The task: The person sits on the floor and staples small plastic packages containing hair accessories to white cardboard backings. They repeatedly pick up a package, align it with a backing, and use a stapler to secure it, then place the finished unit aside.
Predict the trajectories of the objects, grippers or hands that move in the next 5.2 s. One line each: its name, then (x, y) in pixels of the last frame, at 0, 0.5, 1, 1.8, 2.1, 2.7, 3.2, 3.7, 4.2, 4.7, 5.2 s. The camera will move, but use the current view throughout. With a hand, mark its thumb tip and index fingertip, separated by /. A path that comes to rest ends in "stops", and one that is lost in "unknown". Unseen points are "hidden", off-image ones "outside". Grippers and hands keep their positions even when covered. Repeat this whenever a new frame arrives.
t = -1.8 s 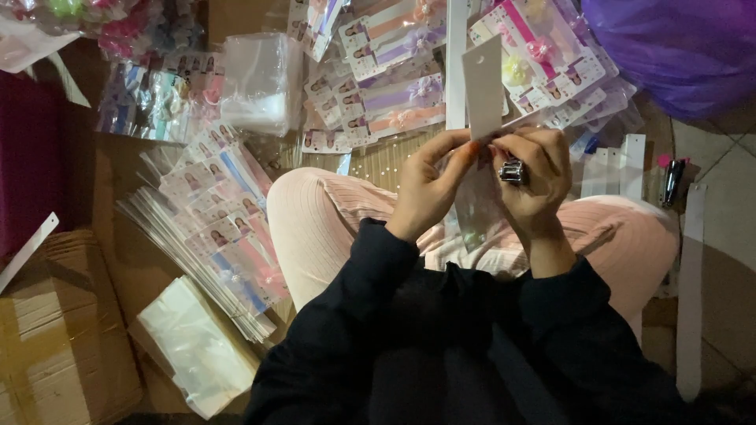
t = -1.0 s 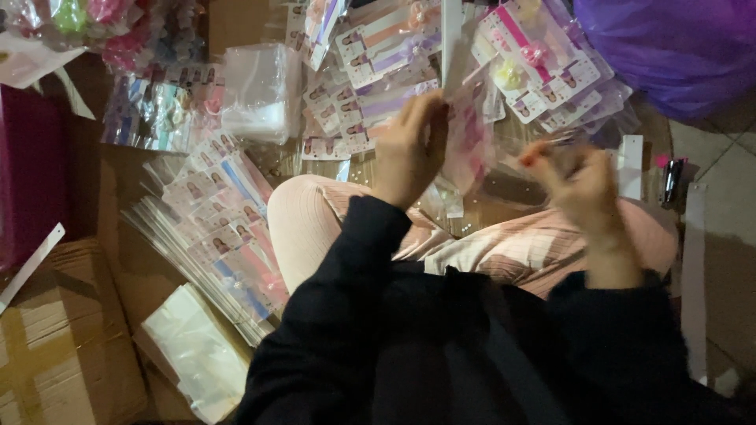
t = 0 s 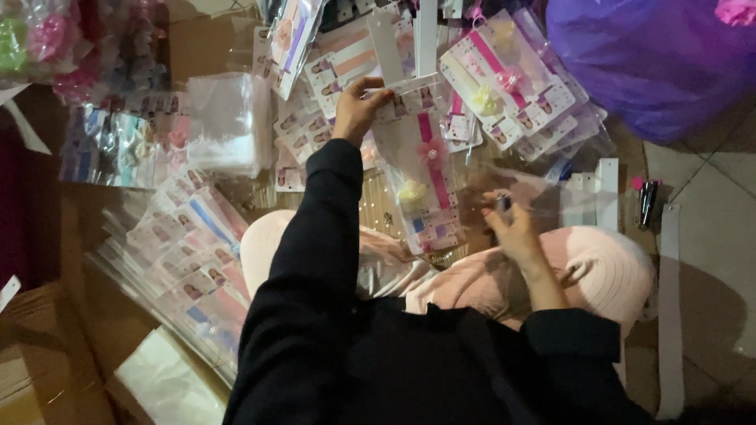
small metal stapler with pink tips: (503, 207) (473, 216) (498, 202) (497, 198) (501, 198) (499, 199) (478, 185) (461, 209) (475, 201) (465, 220) (487, 214)
white cardboard strip with pink and yellow headband packs attached: (418, 159) (407, 145) (429, 139) stops
clear pack of purple and peach headbands: (354, 65) (354, 65) (354, 65) (350, 72) (312, 63) (341, 275) (398, 275) (398, 283) (401, 287) stops
left hand: (392, 91)/(382, 86) (398, 161)/(366, 147) (358, 150)/(330, 140) (299, 85)/(294, 88) (267, 71)/(261, 71) (319, 186)/(308, 186) (375, 208)/(378, 196) (391, 209)/(393, 205) (388, 220)/(392, 215) (390, 221)/(390, 218) (382, 218)/(395, 213)
right hand: (490, 213)/(488, 197) (462, 225)/(463, 202) (480, 203)/(483, 192) (480, 197)/(482, 192) (484, 198)/(487, 193) (468, 216)/(458, 191) (433, 197)/(438, 189) (445, 217)/(433, 210) (441, 216)/(444, 204) (438, 231)/(435, 223) (453, 220)/(454, 215)

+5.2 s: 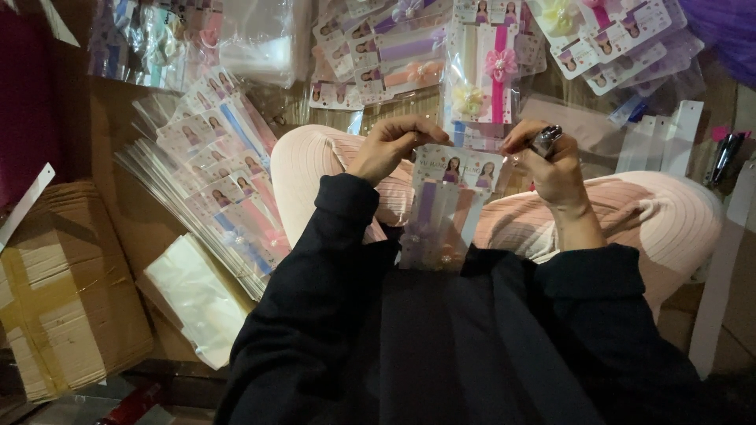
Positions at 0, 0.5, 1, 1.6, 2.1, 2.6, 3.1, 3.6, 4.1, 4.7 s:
small metal stapler with pink tips: (547, 141) (537, 135) (511, 176) (566, 94) (598, 45) outside outside (689, 77) outside outside
white cardboard strip with pink and yellow headband packs attached: (482, 65) (482, 65) (482, 65) (482, 65) (482, 65) (507, 47) (519, 68) (516, 75) (526, 90) (547, 100)
clear pack of purple and peach headbands: (446, 208) (446, 206) (447, 210) (472, 154) (505, 111) (507, 64) (516, 86) (519, 102) (522, 115) (538, 138)
left hand: (431, 131)/(446, 126) (439, 144)/(447, 124) (432, 157)/(444, 151) (465, 79)/(471, 59) (481, 2)/outside outside (532, 1)/outside (517, 20)/(508, 2) (529, 36)/(516, 21) (569, 70)/(569, 34)
right hand: (505, 146)/(507, 141) (502, 152)/(506, 138) (497, 175)/(492, 160) (528, 104)/(535, 102) (555, 60)/(562, 55) outside outside (733, 50)/(695, 47) outside outside

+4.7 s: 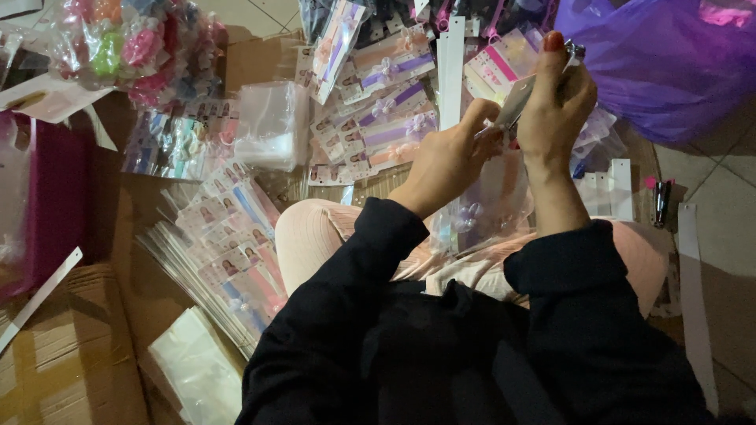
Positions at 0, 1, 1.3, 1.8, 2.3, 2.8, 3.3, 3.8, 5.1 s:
small metal stapler with pink tips: (558, 68) (538, 79) (513, 104) (514, 111) (523, 121) (531, 137) (621, 105) (624, 135) (732, 291)
white cardboard strip with pink and yellow headband packs attached: (490, 165) (486, 167) hidden hidden hidden (465, 174) (458, 181) (455, 182) (419, 174)
clear pack of purple and peach headbands: (487, 192) (480, 195) (478, 193) (469, 193) (466, 204) (460, 191) (459, 197) (461, 195) (468, 191)
left hand: (499, 144)/(491, 121) (486, 137)/(477, 123) (476, 134)/(472, 119) (471, 135)/(469, 128) (474, 142)/(473, 142) (447, 135)/(438, 93) (443, 145)/(447, 145) (443, 149)/(449, 144) (432, 143)/(429, 153)
right hand: (553, 44)/(538, 91) (530, 58)/(529, 76) (525, 87)/(517, 87) (524, 106)/(524, 100) (498, 134)/(518, 109) (508, 149)/(519, 131) (620, 113)/(648, 72) (653, 134)/(628, 93) (729, 301)/(737, 302)

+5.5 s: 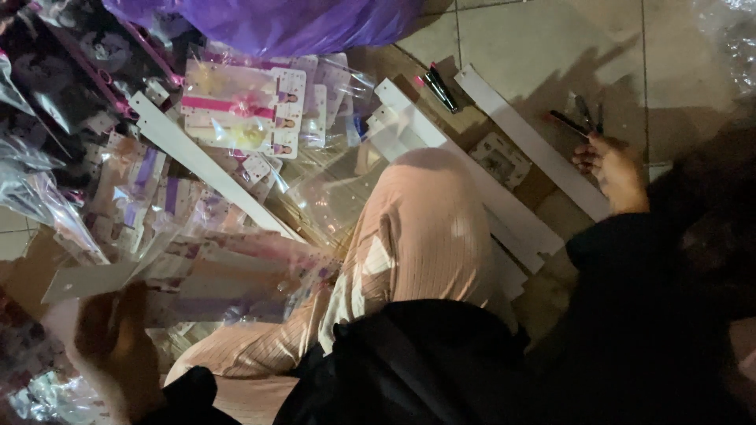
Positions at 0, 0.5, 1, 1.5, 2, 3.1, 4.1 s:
small metal stapler with pink tips: (582, 123) (585, 109) (438, 166) (324, 229) (338, 225) (219, 210) (113, 244)
white cardboard strip with pink and yellow headband packs attached: (195, 280) (201, 270) (198, 278) (170, 299) (159, 299) (166, 297) (202, 302)
clear pack of purple and peach headbands: (230, 280) (235, 270) (232, 276) (194, 300) (180, 305) (183, 307) (215, 315)
left hand: (134, 288)/(133, 304) (132, 279)/(132, 301) (146, 289)/(146, 303) (125, 299)/(126, 304) (123, 295)/(128, 303) (138, 286)/(109, 291) (164, 279)/(154, 278)
right hand: (593, 136)/(592, 141) (592, 127)/(590, 130) (470, 145)/(464, 163) (338, 200)/(346, 210) (330, 178)/(319, 199) (185, 208)/(197, 197) (58, 235)/(134, 243)

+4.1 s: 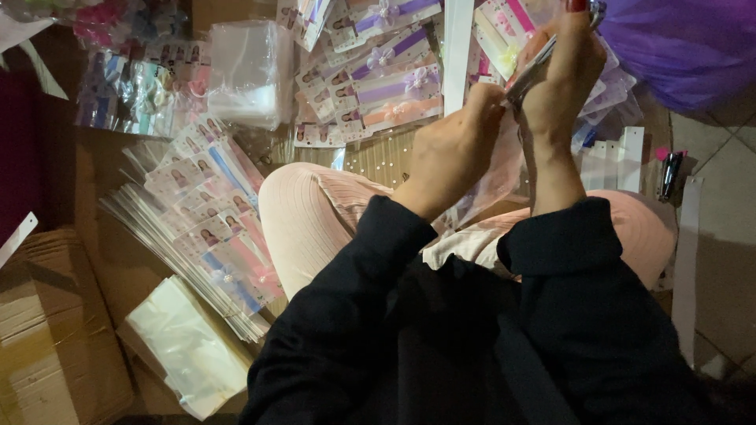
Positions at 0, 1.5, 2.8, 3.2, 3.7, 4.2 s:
small metal stapler with pink tips: (546, 53) (532, 63) (618, 105) (612, 92) (500, 144) (514, 153)
white cardboard strip with pink and yellow headband packs attached: (496, 153) (490, 144) (485, 144) (481, 140) (476, 143) (485, 149)
clear pack of purple and peach headbands: (490, 171) (485, 167) (485, 164) (482, 158) (469, 177) (473, 188)
left hand: (496, 111)/(493, 103) (488, 115)/(484, 99) (477, 115)/(479, 126) (470, 114)/(485, 110) (479, 127)/(487, 123) (486, 135)/(497, 126)
right hand: (577, 12)/(523, 65) (563, 2)/(531, 49) (674, 57)/(622, 82) (687, 65)/(622, 73) (498, 146)/(508, 127) (505, 142)/(510, 137)

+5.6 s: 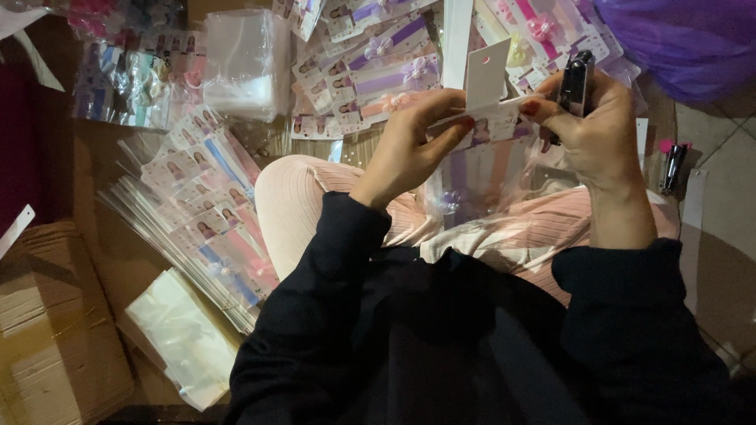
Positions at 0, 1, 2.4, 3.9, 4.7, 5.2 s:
small metal stapler with pink tips: (574, 89) (605, 82) (519, 35) (540, 127) (579, 86) (503, 150)
white cardboard strip with pink and yellow headband packs attached: (480, 142) (468, 124) (464, 122) (476, 129) (475, 152) (446, 144)
clear pack of purple and peach headbands: (478, 165) (468, 145) (463, 143) (472, 156) (511, 66) (452, 79)
left hand: (471, 125)/(476, 117) (461, 92)/(468, 78) (455, 83)/(442, 78) (472, 93)/(474, 95) (443, 154)/(444, 126) (440, 160)/(409, 138)
right hand: (521, 101)/(539, 96) (569, 66)/(573, 62) outside/(518, 25) (500, 151)/(510, 140) (545, 74)/(555, 73) (484, 134)/(493, 139)

